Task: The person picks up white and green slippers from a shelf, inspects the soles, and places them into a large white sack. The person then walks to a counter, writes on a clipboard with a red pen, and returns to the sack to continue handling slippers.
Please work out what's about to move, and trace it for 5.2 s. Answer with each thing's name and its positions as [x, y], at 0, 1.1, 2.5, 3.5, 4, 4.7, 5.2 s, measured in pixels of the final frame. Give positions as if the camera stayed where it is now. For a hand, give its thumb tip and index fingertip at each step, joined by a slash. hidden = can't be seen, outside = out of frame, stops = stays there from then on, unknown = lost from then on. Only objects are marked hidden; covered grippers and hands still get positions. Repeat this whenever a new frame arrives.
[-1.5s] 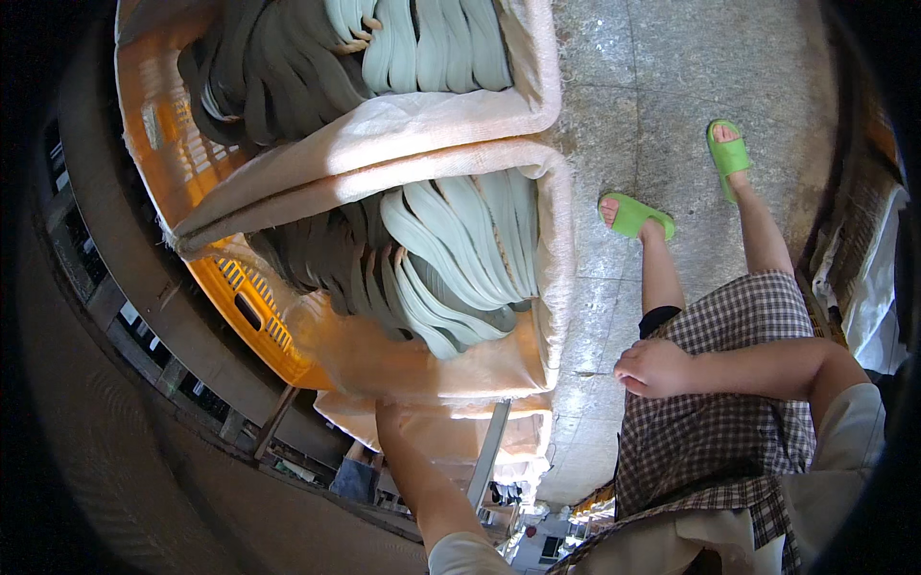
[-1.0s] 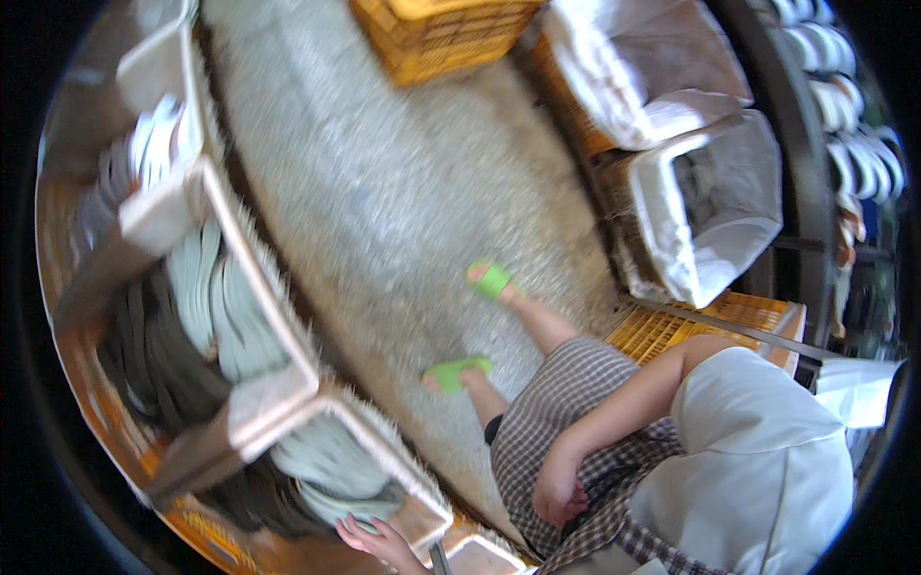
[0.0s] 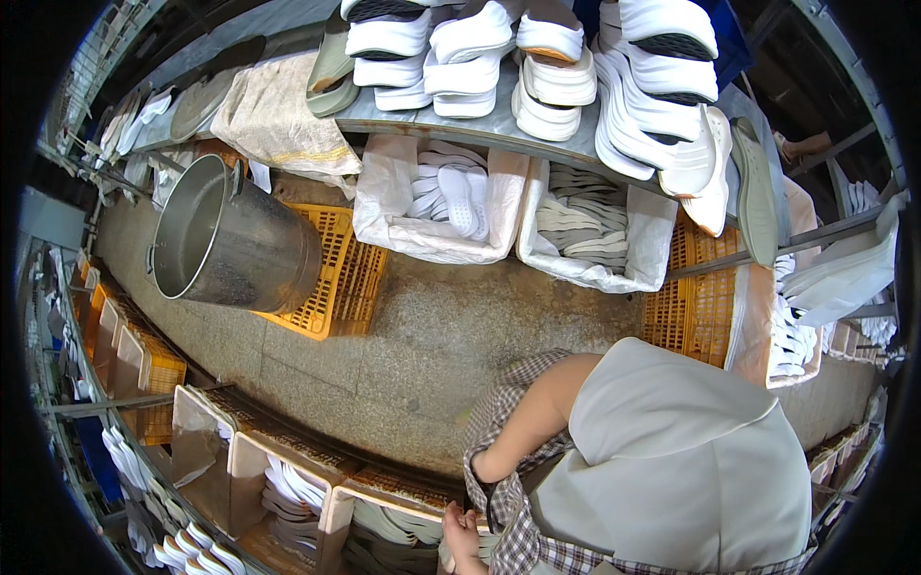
stack of grey and cream soles: hidden [164, 511] [180, 511] [172, 462] [246, 431] [455, 361] [584, 241]
stack of grey and cream soles: hidden [143, 489] [156, 480] [187, 373] [305, 378] [560, 354] [638, 262]
left hand: [472, 513]/[453, 505] [290, 465]/[276, 454] [177, 506]/[188, 507] [186, 483]/[178, 462] [261, 488]/[269, 466] [449, 400]/[434, 383] [600, 276]/[573, 256]
right hand: [500, 476]/[493, 472] [272, 394]/[285, 397] [149, 473]/[155, 464] [189, 363]/[192, 374] [317, 403]/[312, 400] [580, 376]/[579, 365] [668, 272]/[667, 283]

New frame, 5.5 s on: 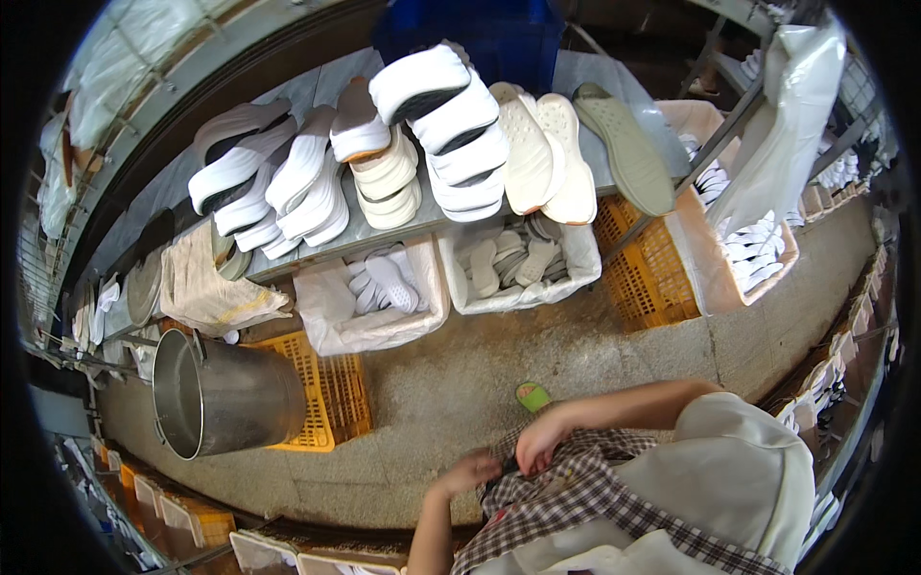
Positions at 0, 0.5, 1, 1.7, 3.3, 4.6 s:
red pen: hidden hidden hidden [196, 529] [411, 507] [459, 493]
left hand: [497, 475]/[500, 466] [403, 519]/[402, 516] [392, 556]/[387, 551] [279, 559]/[283, 558] [310, 478]/[303, 472] [305, 468]/[295, 450]
right hand: [524, 469]/[528, 474] [472, 507]/[472, 502] [424, 526]/[423, 523] [196, 539]/[207, 538] [415, 519]/[421, 523] [457, 505]/[463, 508]

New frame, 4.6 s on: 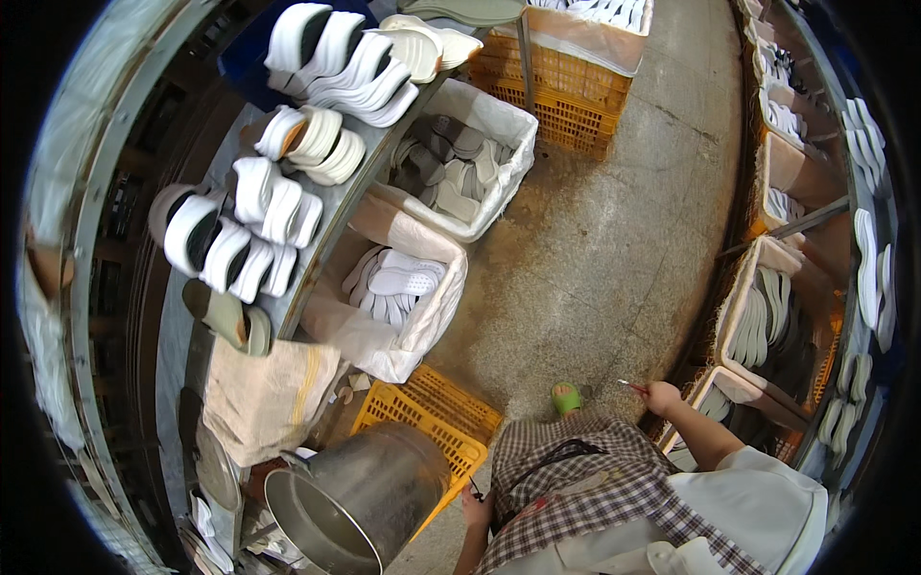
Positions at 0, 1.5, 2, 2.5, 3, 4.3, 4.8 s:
red pen: [635, 387] [661, 266] [577, 301] [458, 533] outside outside outside
left hand: [494, 493]/[471, 488] [578, 477]/[573, 480] [589, 490]/[589, 489] [550, 533]/[550, 531] outside outside outside
right hand: [642, 396]/[648, 396] [667, 269]/[675, 275] [582, 301]/[584, 292] outside outside outside outside

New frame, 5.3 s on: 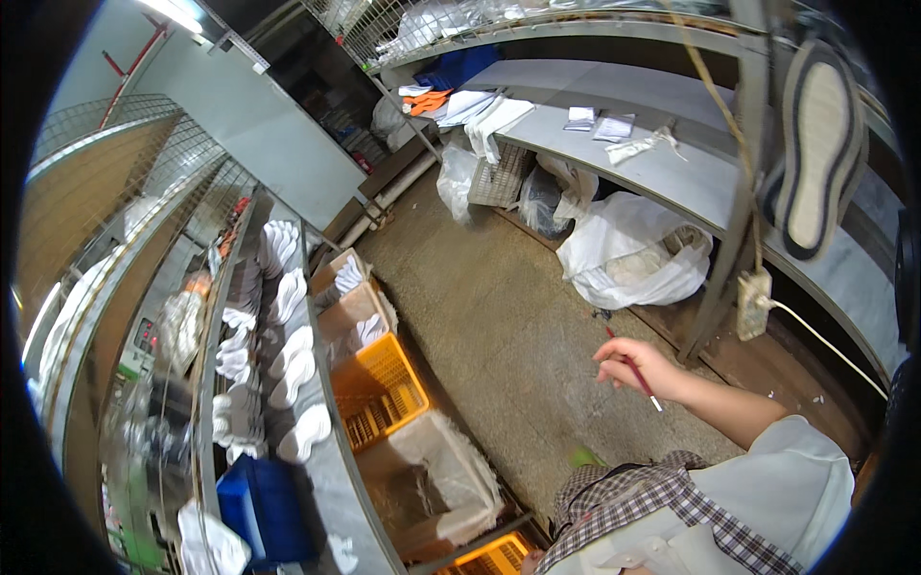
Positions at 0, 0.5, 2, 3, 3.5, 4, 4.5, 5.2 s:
red pen: [633, 368] [496, 232] hidden [395, 278] [496, 402] outside hidden hidden
clipboard with forms: [465, 108] [465, 108] [458, 104] [468, 258] [628, 399] outside hidden hidden
small white notepad: [614, 128] [614, 128] [614, 128] [614, 128] [725, 277] [781, 446] hidden hidden
left hand: [548, 548]/[547, 551] [438, 364]/[435, 367] [422, 112]/[430, 114] [476, 213]/[490, 231] [621, 312]/[633, 331] [780, 479]/[785, 480] unknown
right hand: [605, 371]/[599, 362] [479, 236]/[480, 232] [453, 111]/[454, 107] [409, 272]/[406, 265] [524, 396]/[518, 450] outside unknown

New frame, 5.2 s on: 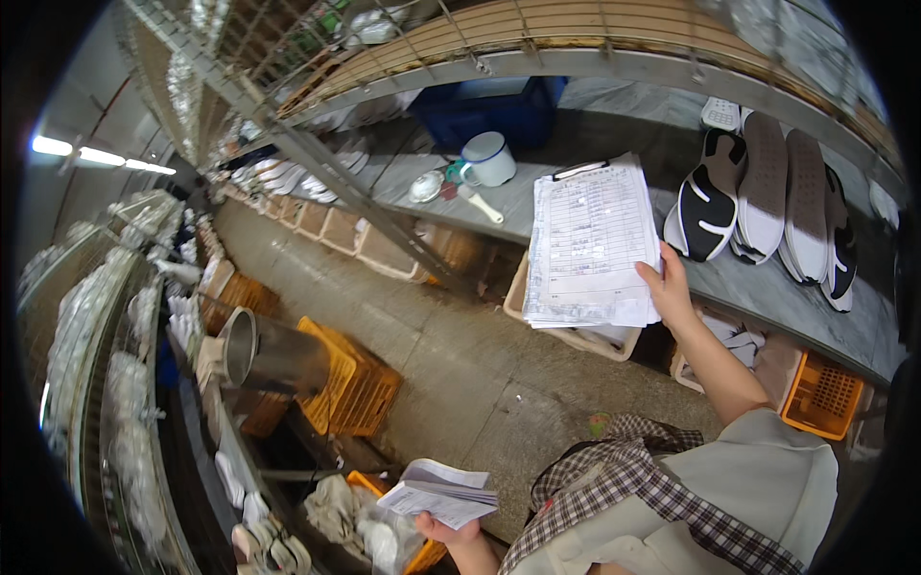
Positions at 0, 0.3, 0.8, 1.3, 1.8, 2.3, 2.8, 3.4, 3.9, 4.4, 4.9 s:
red pen: [663, 269] [633, 243] [630, 232] [593, 233] [599, 251] [602, 249] [608, 240] [606, 249] stops
clipboard with forms: [593, 244] [580, 213] [570, 205] stops
small white notepad: [439, 494] [442, 420] [537, 363] [579, 341] [582, 346] [583, 342] stops
left hand: [421, 518]/[414, 480] [411, 392]/[428, 348] [494, 304]/[499, 300] [541, 299]/[537, 295] [541, 301]/[537, 295] unknown
right hand: [639, 266]/[643, 241] [618, 228]/[635, 203] [630, 207]/[613, 226] [560, 227]/[567, 238] [566, 242]/[573, 249] [571, 241]/[577, 248] [579, 228]/[586, 238] [576, 240]/[583, 247] stops

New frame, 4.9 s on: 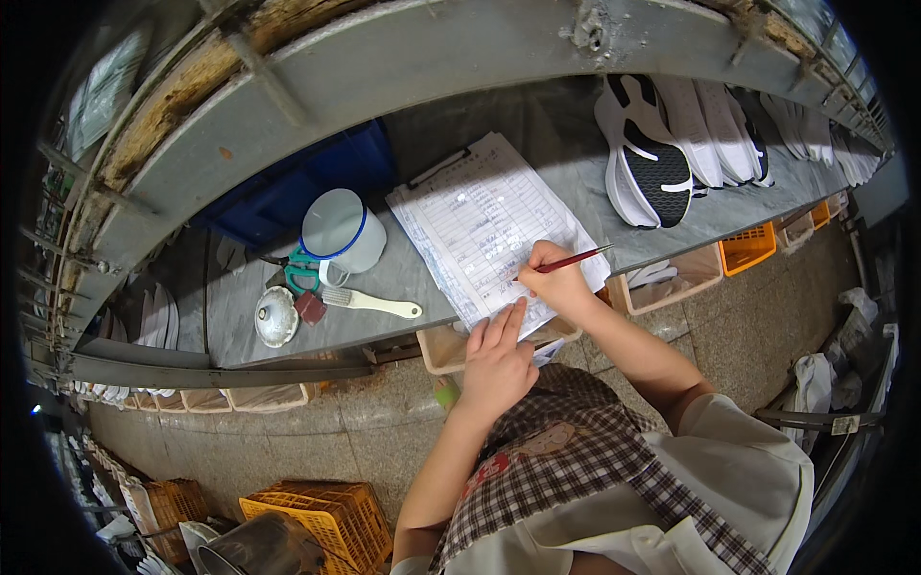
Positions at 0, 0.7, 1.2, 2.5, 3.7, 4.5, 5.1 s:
red pen: [563, 262] [564, 261] [578, 246] [572, 261] [315, 440] [177, 432] [142, 421]
small white notepad: [547, 352] [547, 352] [552, 341] [555, 339] [304, 460] [181, 470] [144, 447]
left hand: [529, 362]/[521, 359] [529, 363]/[522, 360] [534, 357]/[528, 350] [538, 350]/[532, 347] [308, 470]/[306, 459] [179, 478]/[177, 474] [134, 459]/[135, 441]
right hand: [520, 273]/[534, 275] [522, 274]/[537, 275] [534, 250]/[550, 258] [533, 264]/[545, 270] [302, 454]/[290, 433] [187, 457]/[179, 450] [149, 437]/[147, 431]

